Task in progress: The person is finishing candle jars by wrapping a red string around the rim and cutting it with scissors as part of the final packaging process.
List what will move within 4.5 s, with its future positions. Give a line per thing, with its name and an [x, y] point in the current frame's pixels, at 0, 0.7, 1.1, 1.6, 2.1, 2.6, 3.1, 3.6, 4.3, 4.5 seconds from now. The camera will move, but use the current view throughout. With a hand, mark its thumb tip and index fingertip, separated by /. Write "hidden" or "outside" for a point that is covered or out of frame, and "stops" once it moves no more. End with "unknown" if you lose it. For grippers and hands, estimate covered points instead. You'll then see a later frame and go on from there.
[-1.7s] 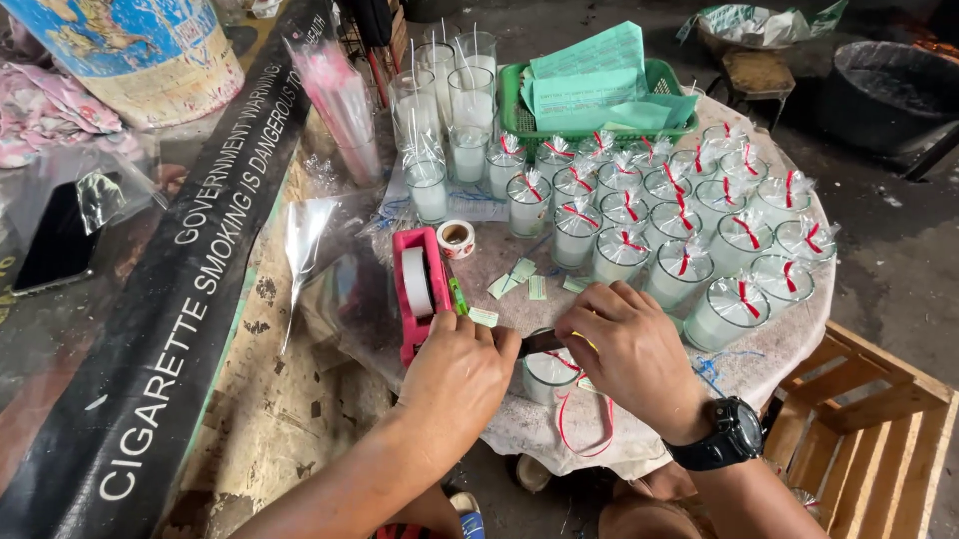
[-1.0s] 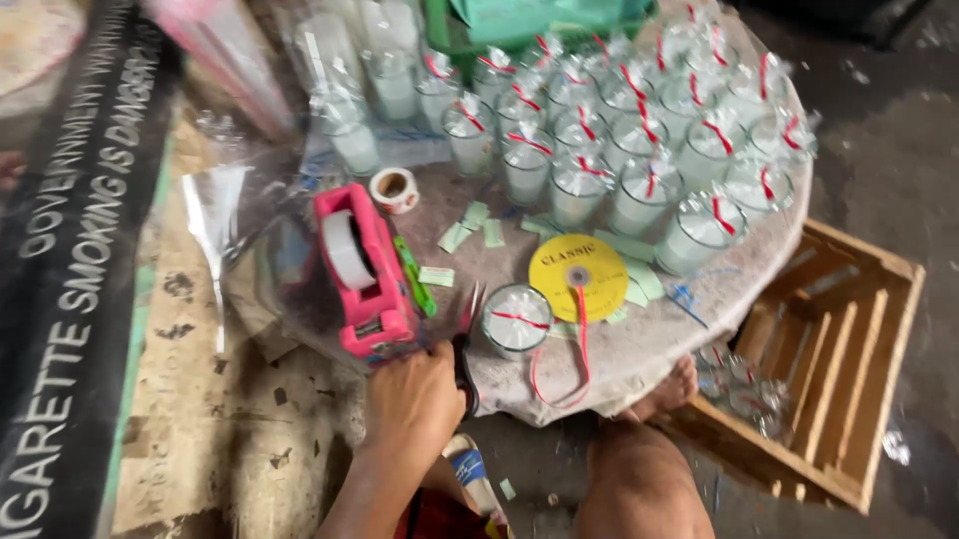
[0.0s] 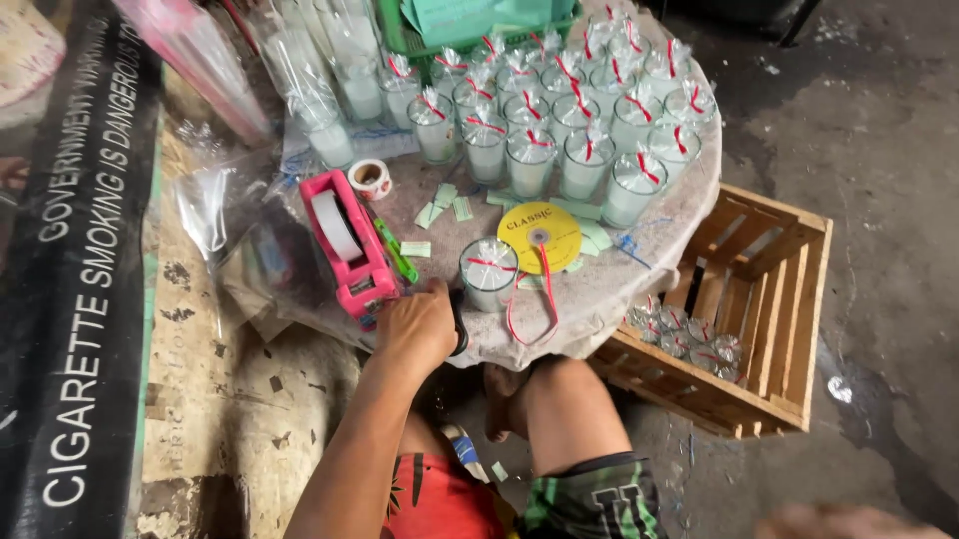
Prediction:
black-handled scissors: [457, 311] [469, 314] [451, 298] [437, 284] [444, 283] [467, 302] [470, 300] [480, 295] stops
yellow spool of red ribbon: [539, 237] [533, 241] [527, 200] [599, 48] [629, 68] stops
bunch of small green paper labels: [447, 205] [447, 205] [447, 205] [447, 205] [447, 205] [510, 177] [521, 179] [516, 219] stops
left hand: [444, 328]/[432, 292] [464, 338]/[441, 286] [464, 340]/[438, 288] [459, 344]/[439, 301] [453, 343]/[432, 307] [469, 345]/[444, 308] [474, 338]/[449, 301] [455, 287]/[443, 275] [455, 203]/[449, 221] [439, 242]/[438, 251]
right hand: [707, 477]/[697, 472] [539, 292]/[522, 245] [546, 201]/[533, 180] [603, 30]/[572, 46] [565, 250]/[552, 212] [507, 228]/[498, 195] [517, 243]/[500, 229] [521, 235]/[515, 195] [532, 262]/[523, 228] [531, 261]/[525, 227]

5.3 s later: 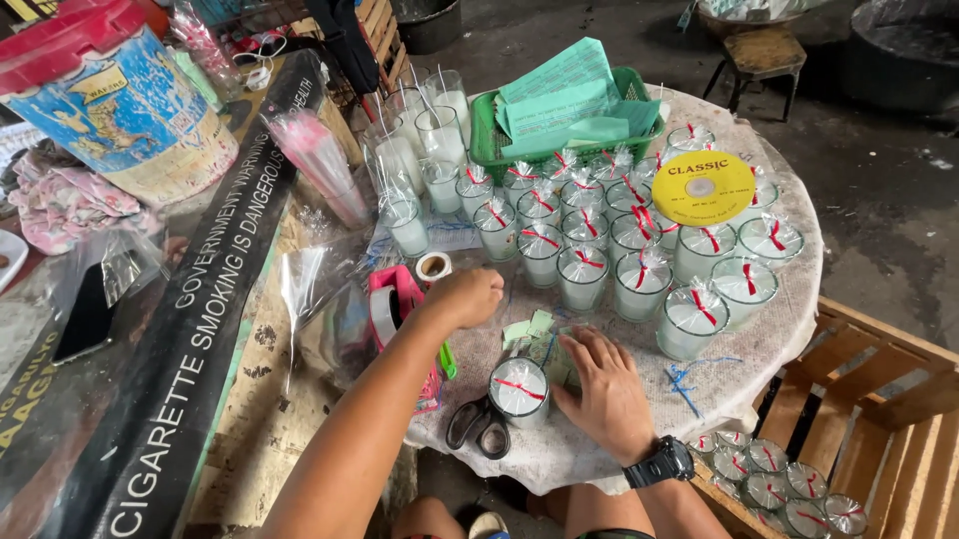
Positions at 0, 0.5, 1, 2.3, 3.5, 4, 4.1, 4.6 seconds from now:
wrapped candle jar with red ribbon: [518, 391] [518, 391] [511, 377] [458, 327] stops
bunch of small green paper labels: [542, 338] [553, 346] [566, 355] [566, 355] [570, 362] [574, 365] [577, 364] [581, 372]
left hand: [498, 291]/[496, 307] [537, 286]/[544, 279] [525, 405]/[513, 328] [504, 440]/[495, 413] [497, 432]/[485, 406] stops
right hand: [555, 384]/[562, 337] [580, 364]/[580, 328] [630, 341]/[631, 308] [688, 392]/[681, 346] [585, 383]/[578, 353] [554, 383]/[558, 373] [569, 371]/[569, 359] [574, 448]/[575, 431]

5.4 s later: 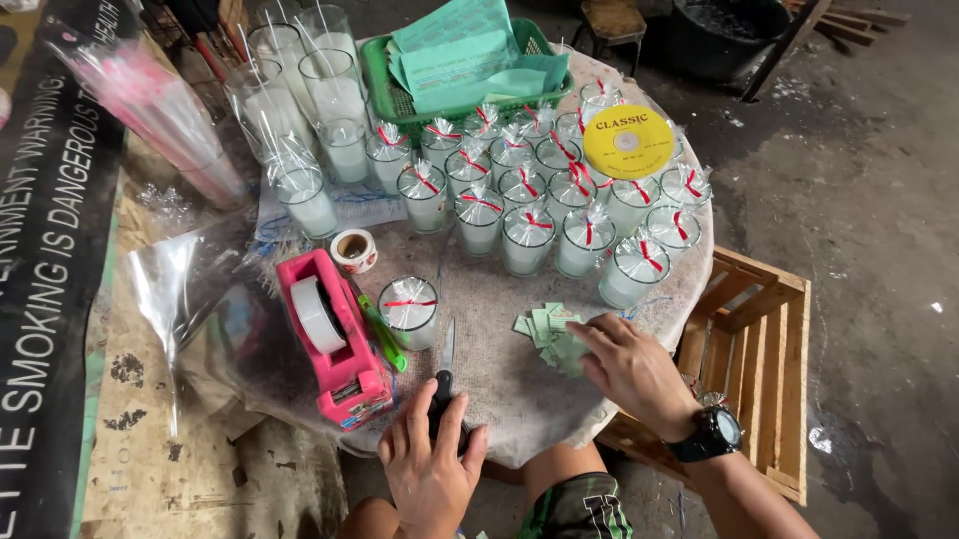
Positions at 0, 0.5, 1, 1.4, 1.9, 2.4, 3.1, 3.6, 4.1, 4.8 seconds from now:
bunch of small green paper labels: [553, 335] [547, 324] [553, 326] [553, 326] [553, 326] [553, 326] [553, 326] [553, 326] [567, 339] [581, 340]
clear plastic bag: [169, 289] [169, 289] [169, 289] [138, 270] [225, 270] [36, 5] [577, 474] [663, 484] [684, 477] [670, 483]
left hand: [481, 424]/[463, 398] [485, 431]/[463, 403] [301, 373]/[292, 361] [208, 202]/[188, 208] [172, 172]/[175, 188] [22, 88]/[14, 27] [516, 491]/[525, 480] [592, 514]/[571, 523] [608, 370]/[585, 312] [632, 386]/[610, 303]
right hand: [586, 356]/[571, 323] [534, 371]/[523, 328] [542, 353]/[540, 309] [564, 335]/[552, 305] [568, 341]/[564, 302] [571, 334]/[579, 296] [643, 392]/[636, 384] [777, 425]/[787, 409] [710, 474]/[717, 432] [696, 474]/[690, 434]

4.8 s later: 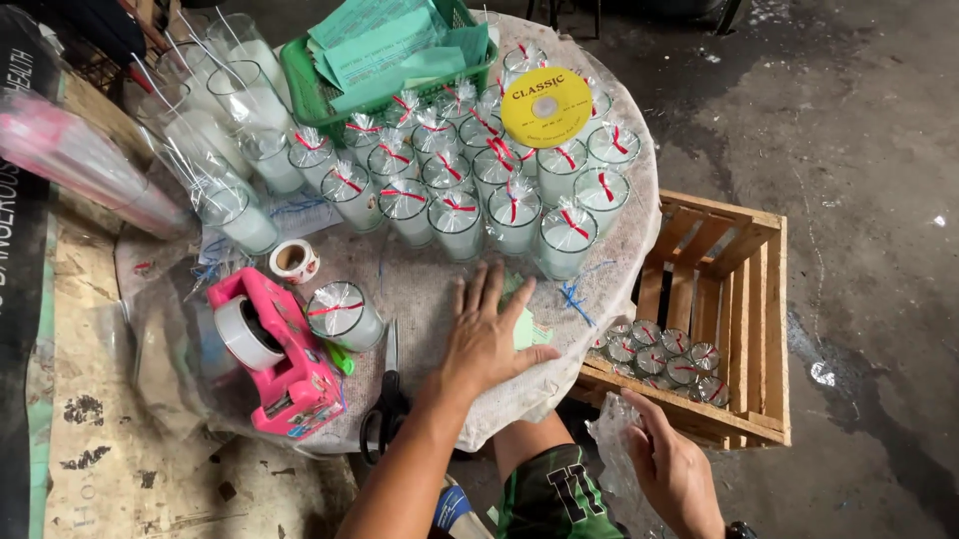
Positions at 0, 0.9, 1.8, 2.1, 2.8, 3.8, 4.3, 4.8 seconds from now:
bunch of small green paper labels: [518, 314] [488, 343] [488, 343] [492, 342] [499, 339] [514, 350] [521, 358] [530, 367]
clear plastic bag: [616, 442] [587, 420] [590, 411] [606, 424] [594, 435] [540, 429] [577, 412] [581, 424]
left hand: [559, 355]/[531, 275] [554, 414]/[552, 421] [547, 411]/[553, 412] [523, 387]/[471, 322] [514, 354]/[512, 315] [506, 382]/[522, 305] [514, 379]/[525, 332] [526, 381]/[534, 341]
right hand: [631, 431]/[628, 393] [638, 414]/[639, 407] [613, 440]/[613, 419] [633, 414]/[627, 403] [615, 430]/[610, 419] [552, 409]/[550, 358] [601, 403]/[603, 383] [596, 407]/[597, 385]

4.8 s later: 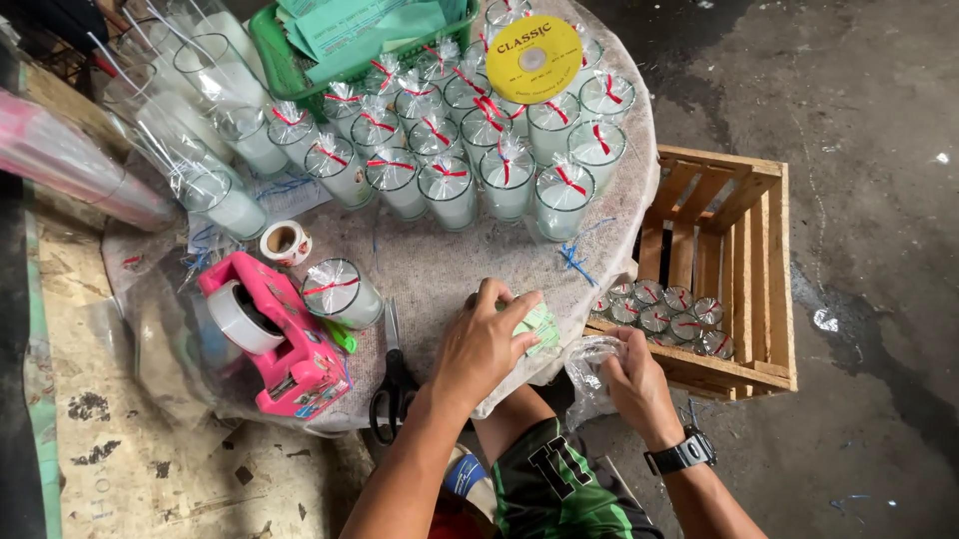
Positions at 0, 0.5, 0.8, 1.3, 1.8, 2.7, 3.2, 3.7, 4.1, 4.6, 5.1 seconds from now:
bunch of small green paper labels: [535, 326] [534, 321] [522, 325] [485, 294] [545, 366] [617, 431] [597, 406] [604, 453] [586, 464] [643, 398] [596, 384]
clear plastic bag: [590, 377] [585, 376] [590, 381] [561, 367] [554, 363] [611, 423] [586, 407] [573, 408] [556, 419] [612, 402] [591, 399]
left hand: [532, 340]/[537, 300] [559, 363]/[549, 298] [523, 338]/[528, 315] [477, 277]/[479, 281] [554, 363]/[544, 370] [612, 397]/[596, 406] [563, 377]/[512, 289] [530, 367]/[543, 346] [501, 329]/[511, 313] [567, 396]/[575, 393] [589, 401]/[590, 385]
right hand: [603, 362]/[604, 340] [596, 364]/[598, 341] [601, 366]/[604, 343] [577, 340]/[577, 329] [573, 325]/[566, 338] [626, 394]/[616, 400] [613, 380]/[604, 388] [597, 371]/[588, 373] [572, 381]/[563, 384] [588, 396]/[576, 394] [610, 401]/[600, 401]

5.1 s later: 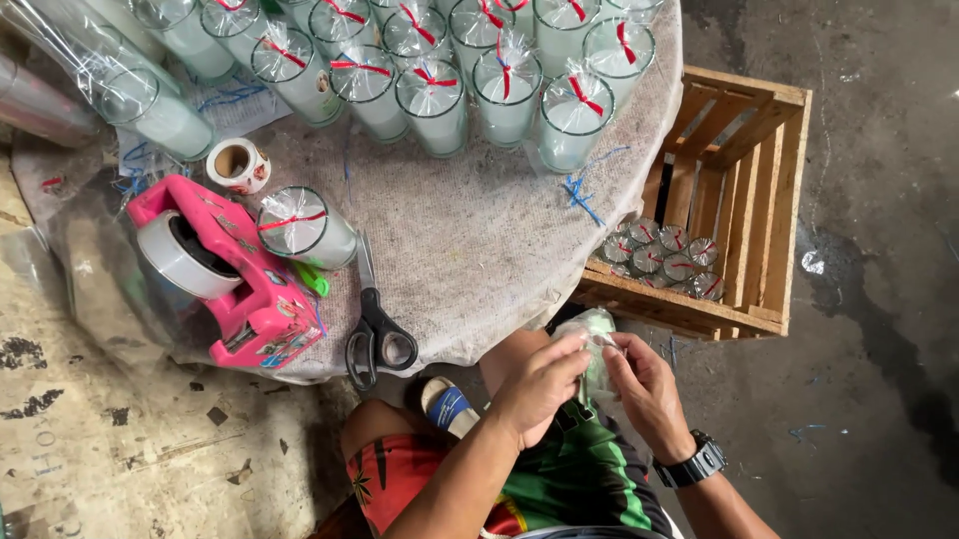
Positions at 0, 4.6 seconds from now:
bunch of small green paper labels: [595, 332] [63, 199]
clear plastic bag: [589, 347] outside
left hand: [589, 352]/[587, 332] [444, 423]/[439, 428]
right hand: [609, 350]/[597, 348] [535, 420]/[525, 390]

